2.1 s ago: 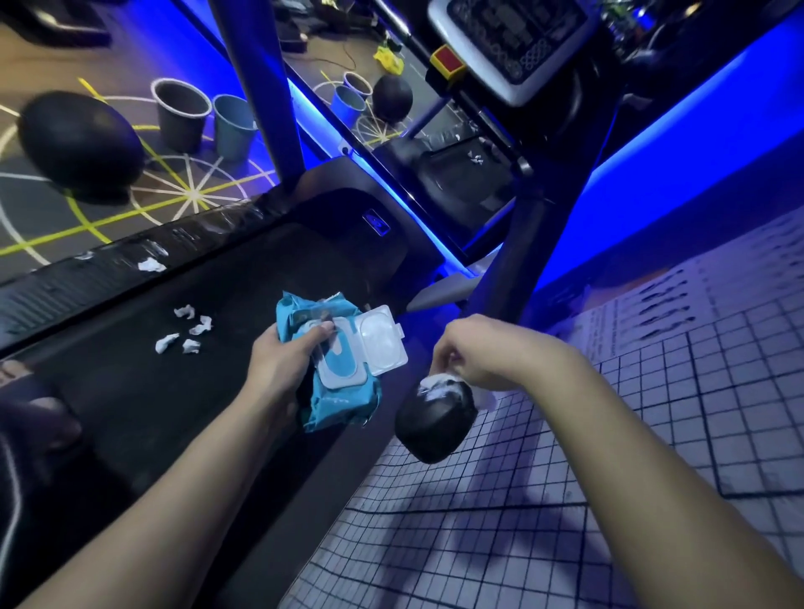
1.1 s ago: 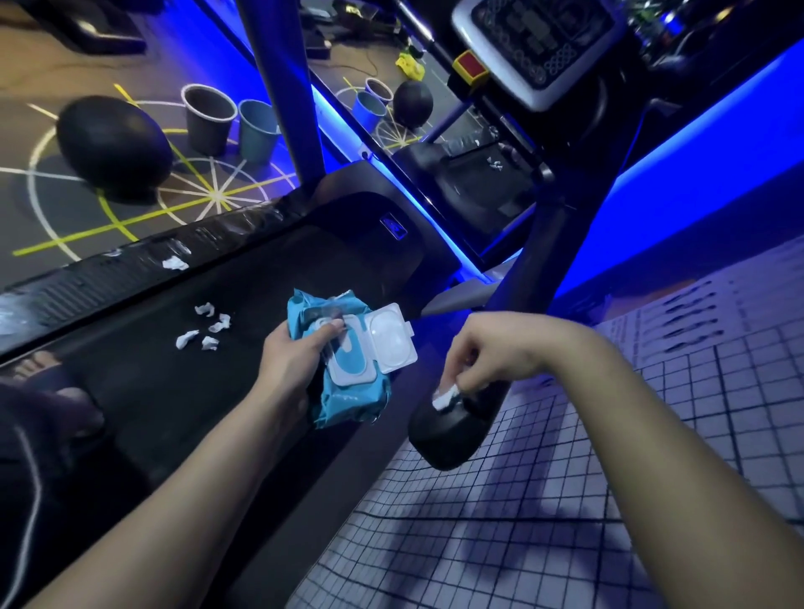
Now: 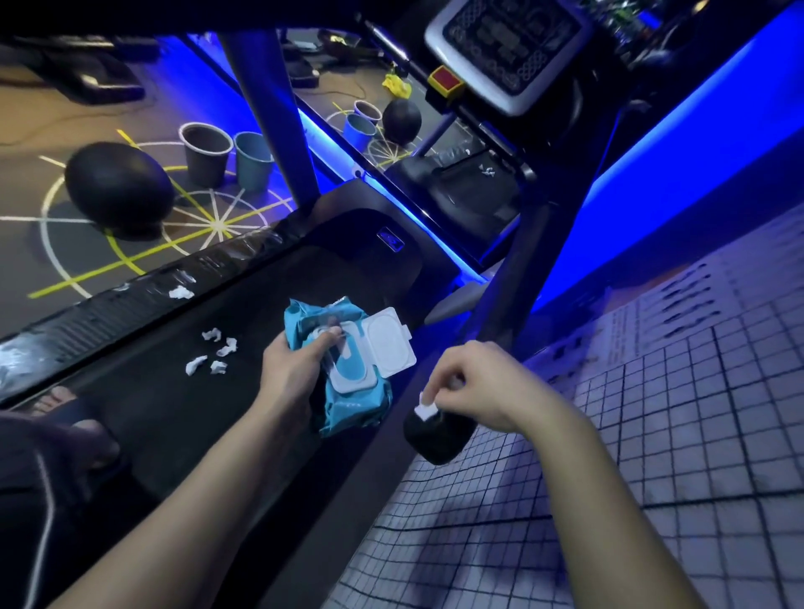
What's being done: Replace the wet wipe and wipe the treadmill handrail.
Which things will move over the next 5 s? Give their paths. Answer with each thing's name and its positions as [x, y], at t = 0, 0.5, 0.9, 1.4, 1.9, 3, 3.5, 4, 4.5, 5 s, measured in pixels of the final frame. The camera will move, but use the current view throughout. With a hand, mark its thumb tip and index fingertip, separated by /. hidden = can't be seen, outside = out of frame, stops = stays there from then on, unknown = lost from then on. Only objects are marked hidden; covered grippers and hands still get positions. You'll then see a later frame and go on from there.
teal wet wipe pack: [345, 367] [343, 374] [349, 380] [347, 387] [346, 376] [324, 371] [332, 380] [338, 380] [311, 348] [311, 362]
small crumpled white wipe: [426, 409] [432, 406] [469, 371] [514, 319] [477, 393] [462, 376] [473, 377] [502, 295] [405, 399] [407, 394]
left hand: [339, 330]/[333, 325] [338, 336]/[333, 331] [345, 343]/[342, 335] [345, 350]/[342, 346] [344, 341]/[339, 336] [321, 336]/[316, 331] [327, 345]/[326, 338] [333, 346]/[328, 339] [303, 314]/[299, 309] [303, 325]/[298, 319]
right hand: [445, 399]/[423, 409] [447, 404]/[425, 399] [475, 383]/[468, 371] [522, 319]/[516, 303] [477, 393]/[467, 378] [463, 367]/[463, 369] [476, 383]/[476, 386] [508, 297]/[512, 301] [414, 405]/[437, 405] [406, 399]/[434, 398]

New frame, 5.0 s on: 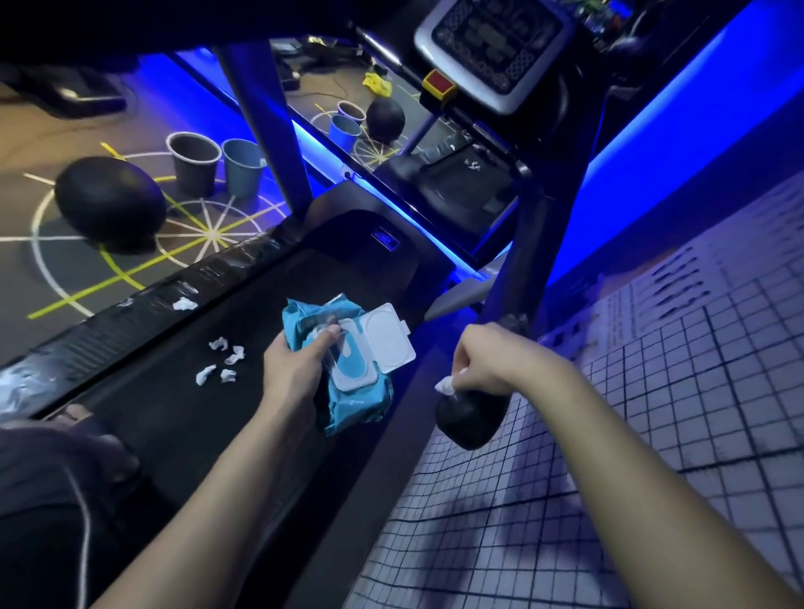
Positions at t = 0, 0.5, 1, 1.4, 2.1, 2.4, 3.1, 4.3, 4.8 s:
teal wet wipe pack: [345, 363] [215, 363] [148, 343] [259, 374] [359, 463] [351, 475] [323, 442] [350, 401] [362, 377]
small crumpled white wipe: [446, 385] [309, 378] [251, 337] hidden hidden hidden hidden hidden hidden
fresh white wet wipe: hidden hidden hidden hidden hidden hidden [404, 465] [500, 414] [567, 370]
left hand: [336, 328]/[330, 323] [198, 331]/[190, 330] [125, 300]/[119, 311] [254, 333]/[248, 335] [380, 438]/[372, 429] [370, 442]/[362, 439] [329, 400]/[312, 392] [344, 361]/[328, 361] [351, 343]/[338, 343]
right hand: [440, 391]/[465, 388] [316, 384]/[317, 394] [299, 358]/[305, 339] [323, 384]/[318, 381] [373, 464]/[366, 447] [362, 475]/[359, 480] [470, 453]/[448, 452] [532, 417]/[531, 420] [619, 350]/[598, 352]

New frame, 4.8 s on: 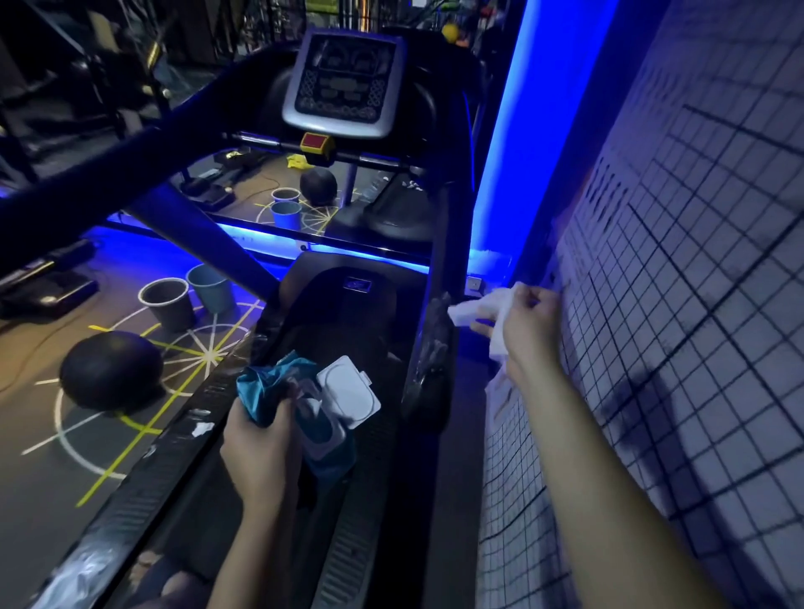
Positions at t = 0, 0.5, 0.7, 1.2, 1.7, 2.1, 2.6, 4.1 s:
teal wet wipe pack: [309, 414] [309, 412] [307, 411] [314, 416] [326, 416] [324, 422] [329, 430] [314, 404]
fresh white wet wipe: [491, 321] [449, 280] [444, 280] [439, 299] [474, 296] [446, 321] [435, 383] [451, 277]
left hand: [284, 389]/[276, 395] [289, 388]/[280, 392] [287, 389]/[277, 391] [294, 392]/[287, 395] [310, 392]/[303, 397] [307, 397]/[298, 400] [312, 399]/[304, 404] [299, 374]/[294, 379]
right hand: [520, 283]/[509, 293] [448, 273]/[440, 274] [444, 284]/[439, 278] [452, 305]/[440, 301] [475, 277]/[461, 263] [460, 324]/[442, 320] [451, 380]/[433, 389] [455, 266]/[450, 260]

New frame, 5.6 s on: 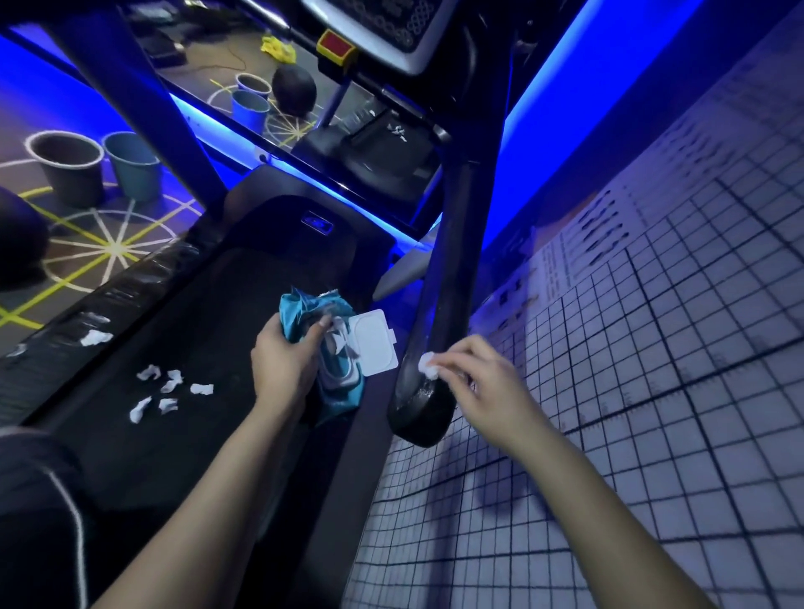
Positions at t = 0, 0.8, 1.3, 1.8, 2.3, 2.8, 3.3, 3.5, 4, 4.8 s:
teal wet wipe pack: [330, 353] [310, 385] [286, 371] [284, 335] [293, 350] [310, 352] [297, 343] [304, 344] [294, 348] [289, 360]
fresh white wet wipe: [428, 365] [399, 412] [425, 326] [415, 341] [412, 295] [383, 408] [405, 329] [395, 362] [390, 315] [380, 356]
left hand: [323, 315]/[312, 316] [297, 346]/[285, 349] [266, 332]/[258, 336] [275, 299]/[270, 302] [285, 313]/[278, 320] [300, 319]/[292, 324] [287, 309]/[279, 314] [298, 309]/[290, 316] [282, 314]/[275, 321] [277, 328]/[269, 332]
right hand: [441, 369]/[429, 363] [427, 425]/[403, 417] [434, 318]/[424, 317] [434, 341]/[422, 345] [415, 290]/[411, 293] [391, 397]/[387, 404] [408, 316]/[400, 319] [397, 350]/[389, 358] [391, 310]/[387, 310] [381, 350]/[373, 354]

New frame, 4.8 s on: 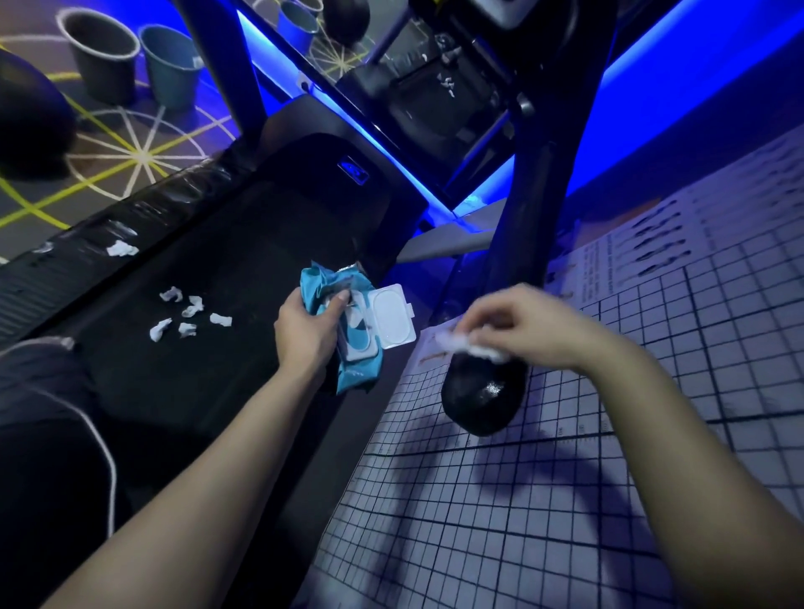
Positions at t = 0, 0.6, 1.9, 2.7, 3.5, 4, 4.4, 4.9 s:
teal wet wipe pack: [350, 324] [351, 317] [368, 303] [343, 327] [357, 338] [353, 345] [381, 345] [378, 349]
fresh white wet wipe: [465, 345] [441, 393] [462, 331] [448, 317] [472, 353] [490, 381] [492, 343] [488, 308]
left hand: [344, 289]/[333, 291] [353, 277]/[342, 280] [370, 267]/[361, 267] [338, 290]/[329, 291] [349, 302]/[340, 302] [347, 308]/[338, 308] [378, 308]/[366, 305] [374, 309]/[363, 309]
right hand: [467, 340]/[457, 341] [463, 447]/[436, 420] [477, 324]/[469, 321] [464, 311]/[443, 314] [446, 439]/[437, 436] [503, 386]/[491, 375] [500, 354]/[488, 344] [500, 308]/[483, 315]

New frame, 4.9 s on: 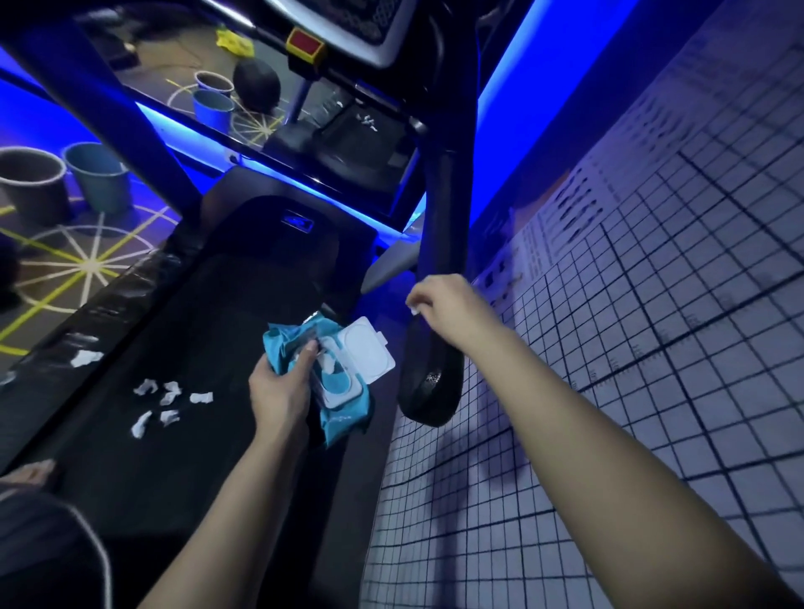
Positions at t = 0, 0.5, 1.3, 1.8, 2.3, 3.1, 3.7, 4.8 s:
teal wet wipe pack: [328, 375] [300, 379] [280, 384] [286, 366] [288, 367] [316, 325] [301, 307] [244, 373]
fresh white wet wipe: [415, 309] [393, 342] [404, 297] [371, 315] [392, 402] [399, 290] [418, 283] [356, 355]
left hand: [313, 340]/[305, 343] [284, 346]/[279, 348] [262, 353]/[259, 356] [275, 336]/[273, 338] [278, 332]/[274, 338] [303, 296]/[297, 298] [289, 281]/[285, 282] [218, 337]/[209, 340]
right hand: [425, 306]/[412, 317] [395, 349]/[390, 341] [411, 300]/[403, 300] [383, 325]/[373, 325] [392, 419]/[384, 424] [388, 298]/[393, 283] [410, 284]/[417, 283] [360, 364]/[351, 349]

